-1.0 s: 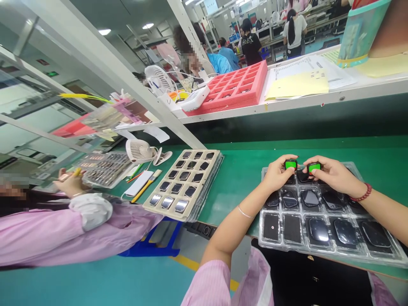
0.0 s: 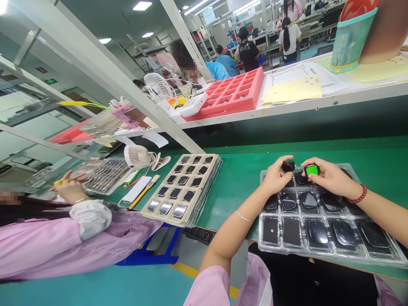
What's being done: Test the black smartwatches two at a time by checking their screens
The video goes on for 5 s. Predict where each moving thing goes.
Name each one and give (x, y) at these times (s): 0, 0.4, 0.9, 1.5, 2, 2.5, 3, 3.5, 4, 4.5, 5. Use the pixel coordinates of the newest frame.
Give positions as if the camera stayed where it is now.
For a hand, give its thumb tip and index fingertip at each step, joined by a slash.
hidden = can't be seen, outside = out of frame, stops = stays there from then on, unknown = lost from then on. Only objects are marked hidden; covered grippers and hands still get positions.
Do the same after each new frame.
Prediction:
black smartwatch: (288, 166) (288, 167) (288, 167) (282, 155) (290, 164) (293, 169) (293, 169) (293, 168) (293, 167) (295, 173) outside
black smartwatch: (312, 171) (309, 170) (308, 169) (318, 153) (311, 163) (311, 169) (312, 168) (312, 168) (311, 168) (315, 169) (326, 164)
left hand: (293, 174)/(293, 158) (292, 174)/(294, 161) (293, 174)/(294, 160) (278, 152)/(290, 156) (298, 176)/(294, 156) (297, 173)/(297, 158) (299, 176)/(299, 161) (299, 177)/(299, 162) (297, 176)/(299, 162) (288, 180)/(308, 165) unknown
right hand: (305, 176)/(301, 168) (306, 175)/(299, 164) (306, 177)/(298, 165) (322, 149)/(305, 159) (307, 171)/(305, 158) (305, 175)/(303, 167) (306, 176)/(303, 168) (305, 176)/(302, 168) (304, 178)/(301, 168) (310, 169)/(305, 161) (332, 154)/(319, 154)

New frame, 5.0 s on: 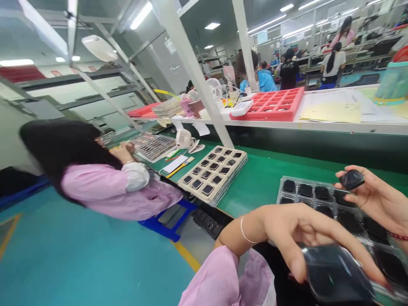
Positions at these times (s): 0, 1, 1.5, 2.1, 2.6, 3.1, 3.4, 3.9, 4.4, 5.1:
black smartwatch: (335, 275) (317, 195) (317, 192) (317, 189) (314, 181) (312, 177) (317, 183) (318, 185) (318, 186) (312, 183)
black smartwatch: (351, 179) (349, 200) (345, 196) (341, 191) (333, 185) (331, 184) (331, 185) (330, 188) stops
left hand: (305, 272)/(369, 277) (321, 205)/(326, 189) unknown
right hand: (359, 172)/(346, 170) (348, 201)/(340, 189) unknown

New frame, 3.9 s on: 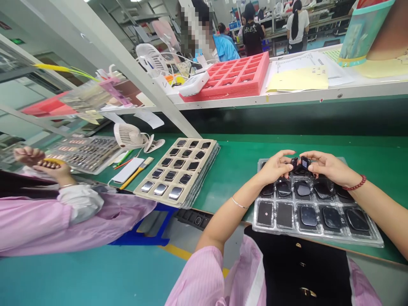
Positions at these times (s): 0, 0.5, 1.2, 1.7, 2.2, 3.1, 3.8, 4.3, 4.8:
black smartwatch: (294, 163) (294, 164) (289, 162) (289, 160) (289, 170) (292, 198) (265, 215) stops
black smartwatch: (305, 163) (305, 165) (306, 164) (300, 200) (286, 215) stops
left hand: (298, 167)/(295, 154) (297, 168)/(297, 156) (293, 168)/(295, 154) (289, 163)/(293, 150) (287, 173)/(295, 160) (288, 204)/(300, 183) (267, 216)/(267, 203) (278, 268)/(269, 224) (277, 234)/(275, 210)
right hand: (305, 167)/(299, 158) (305, 168)/(298, 159) (304, 169)/(298, 159) (300, 210)/(292, 187) (293, 221)/(286, 203) (310, 220)/(302, 209) unknown

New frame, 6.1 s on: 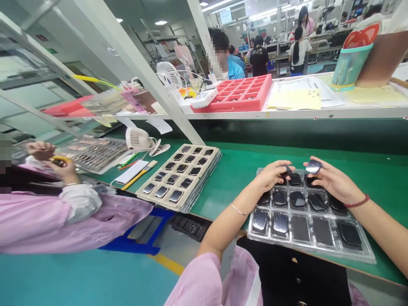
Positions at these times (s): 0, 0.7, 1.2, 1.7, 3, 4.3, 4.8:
black smartwatch: (285, 172) (290, 175) stops
black smartwatch: (313, 167) (307, 175) (308, 176) stops
left hand: (291, 172)/(292, 165) (293, 175)/(296, 167) (290, 183)/(297, 170) (294, 177)/(297, 174) (297, 181)/(297, 176) (293, 175)/(296, 172) (295, 183)/(297, 172)
right hand: (315, 168)/(309, 160) (312, 176)/(305, 169) (307, 180)/(302, 170) (308, 177)/(303, 177) (304, 182)/(301, 179) (308, 177)/(300, 178) (305, 183)/(300, 175)

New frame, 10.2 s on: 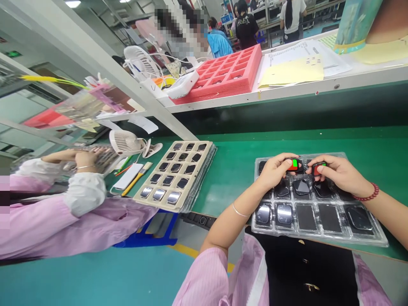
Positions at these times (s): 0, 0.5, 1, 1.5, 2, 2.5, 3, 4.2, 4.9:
black smartwatch: (293, 165) (292, 162) (292, 164) (292, 166) (291, 166) (291, 164) (291, 165) (282, 148) (295, 163)
black smartwatch: (319, 169) (319, 164) (316, 165) (321, 169) (316, 166) (315, 164) (316, 166) (332, 146) (318, 164)
left hand: (295, 160)/(299, 159) (296, 167)/(299, 155) (299, 170)/(299, 156) (300, 168)/(300, 162) (299, 171)/(299, 160) (298, 171)/(299, 158) (298, 170)/(299, 159) (277, 144)/(293, 151) (297, 171)/(302, 157)
right hand: (313, 167)/(308, 168) (311, 169)/(308, 161) (311, 172)/(307, 160) (311, 172)/(310, 167) (312, 172)/(306, 161) (313, 174)/(306, 160) (313, 171)/(306, 160) (337, 143)/(318, 150) (312, 171)/(309, 161)

